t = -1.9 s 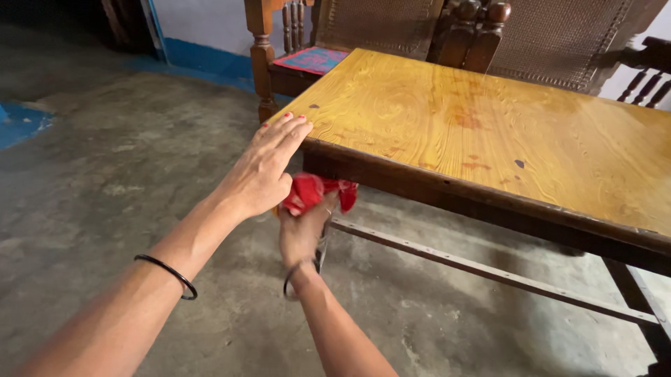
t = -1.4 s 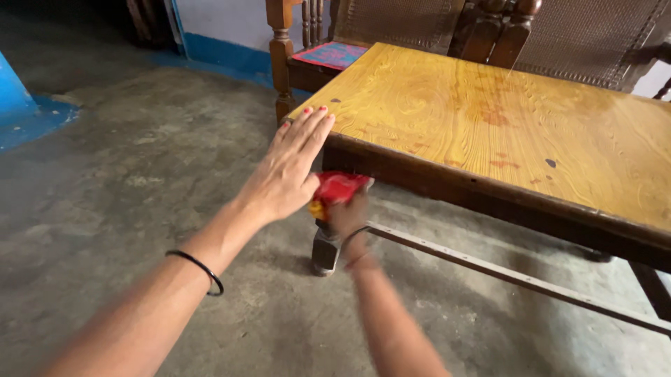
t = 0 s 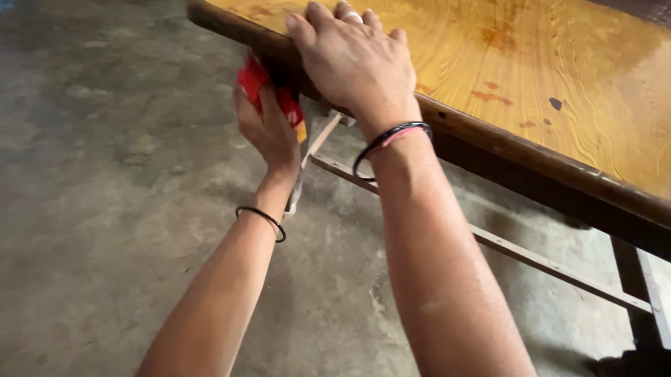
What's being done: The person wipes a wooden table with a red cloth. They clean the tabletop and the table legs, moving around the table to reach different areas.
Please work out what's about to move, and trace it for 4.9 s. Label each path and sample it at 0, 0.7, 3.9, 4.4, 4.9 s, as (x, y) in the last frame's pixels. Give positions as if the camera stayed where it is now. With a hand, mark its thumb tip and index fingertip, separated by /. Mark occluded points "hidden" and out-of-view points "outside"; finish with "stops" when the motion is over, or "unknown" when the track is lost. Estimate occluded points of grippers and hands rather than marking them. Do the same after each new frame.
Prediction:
red cloth: (267, 94) (241, 181) (284, 192) (246, 148) (237, 126)
left hand: (263, 100)/(262, 90) (265, 144)/(261, 134) (306, 179)/(279, 157) (249, 139)/(259, 141) (254, 125)/(259, 129)
right hand: (297, 27)/(314, 12) (296, 28)/(314, 27) unknown

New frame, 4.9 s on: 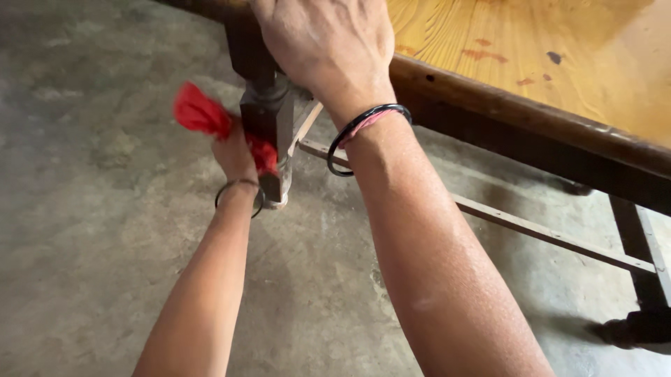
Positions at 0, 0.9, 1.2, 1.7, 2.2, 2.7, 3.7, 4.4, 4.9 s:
red cloth: (218, 124) outside outside outside (471, 26) outside (532, 46) outside outside
left hand: (235, 121)/(241, 124) outside outside (414, 30)/outside (375, 30)/(382, 2) (382, 24)/outside (394, 28)/(396, 6) (390, 25)/outside (365, 18)/outside
right hand: outside/(285, 10) outside outside outside (472, 82)/(455, 65) outside (502, 113)/(496, 108) outside outside

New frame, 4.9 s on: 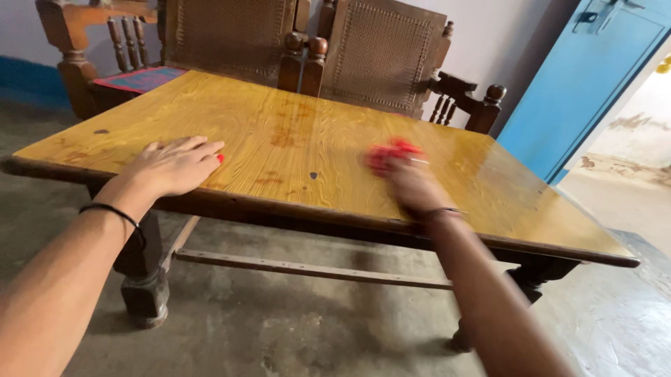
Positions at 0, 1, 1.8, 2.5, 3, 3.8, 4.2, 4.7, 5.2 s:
red cloth: (390, 156) (514, 180) (384, 149) (248, 145) (516, 188) (379, 142) (147, 136) (264, 117) (90, 103)
left hand: (211, 160)/(215, 141) (223, 159)/(223, 142) (219, 153)/(216, 144) (218, 152)/(214, 145) (225, 154)/(217, 147) (159, 121)/(136, 122) (141, 109)/(140, 113) (125, 101)/(112, 107) (53, 46)/(50, 39)
right hand: (387, 157)/(391, 158) (493, 188)/(490, 181) (377, 144)/(376, 146) (253, 178)/(253, 167) (484, 201)/(481, 187) (361, 160)/(367, 155) (155, 167)/(153, 153) (251, 131)/(254, 129) (103, 123)/(91, 120)

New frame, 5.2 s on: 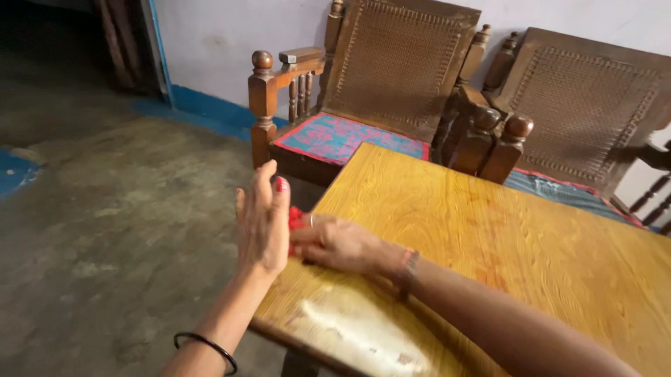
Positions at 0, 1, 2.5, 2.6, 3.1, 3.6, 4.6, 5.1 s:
red cloth: (297, 224) (351, 150) (381, 186) (461, 191) (597, 248) outside outside outside
left hand: (286, 184)/(276, 162) (382, 187)/(356, 167) (386, 188)/(357, 170) (393, 206)/(366, 182) (509, 239)/(488, 218) (514, 238)/(497, 221) (504, 244)/(495, 222) (505, 245)/(496, 223)
right hand: (306, 250)/(294, 241) (347, 161)/(344, 160) (389, 207)/(380, 202) (462, 212)/(453, 211) (598, 282)/(592, 280) outside outside/(662, 292) outside

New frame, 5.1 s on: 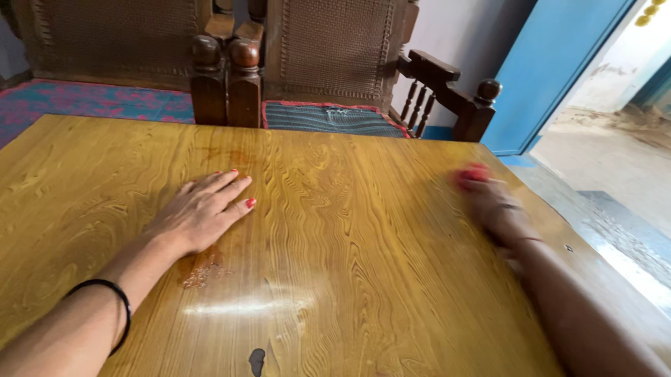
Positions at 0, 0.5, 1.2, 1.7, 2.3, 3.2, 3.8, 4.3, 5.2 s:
red cloth: (473, 175) (200, 333) (394, 226) (562, 229) (422, 163) (390, 131) (314, 126) (509, 159) (338, 192)
left hand: (249, 203)/(246, 176) (251, 204)/(248, 175) (275, 208)/(262, 178) (349, 204)/(339, 177) (332, 156)/(322, 156) (337, 157)/(311, 141) (336, 172)/(306, 145) (335, 171)/(306, 143) (256, 212)/(264, 181)
right hand: (460, 192)/(448, 183) (288, 325)/(245, 318) (412, 264)/(397, 253) (557, 252)/(544, 245) (419, 183)/(417, 182) (402, 149)/(395, 147) (328, 139)/(324, 135) (509, 161)/(512, 163) (349, 214)/(337, 200)

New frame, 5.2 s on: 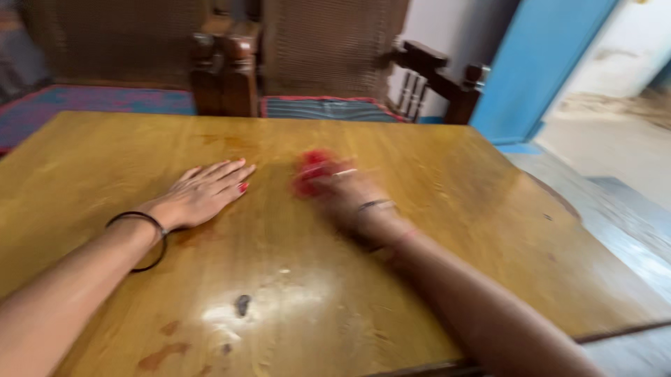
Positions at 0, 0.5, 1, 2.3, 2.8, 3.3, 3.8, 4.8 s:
red cloth: (313, 173) (247, 201) (391, 134) (227, 127) outside (203, 138) (25, 253) (372, 271)
left hand: (242, 195)/(249, 168) (191, 202)/(200, 175) (180, 192)/(191, 171) (99, 180)/(96, 154) (40, 139)/(26, 117) (91, 170)/(86, 163) (86, 171)/(119, 184) (239, 260)/(232, 224)
right hand: (324, 192)/(314, 181) (270, 234)/(259, 226) (386, 147)/(390, 146) (231, 147)/(227, 133) (4, 198)/outside (198, 164)/(206, 149) (1, 296)/(14, 276) (382, 296)/(379, 288)

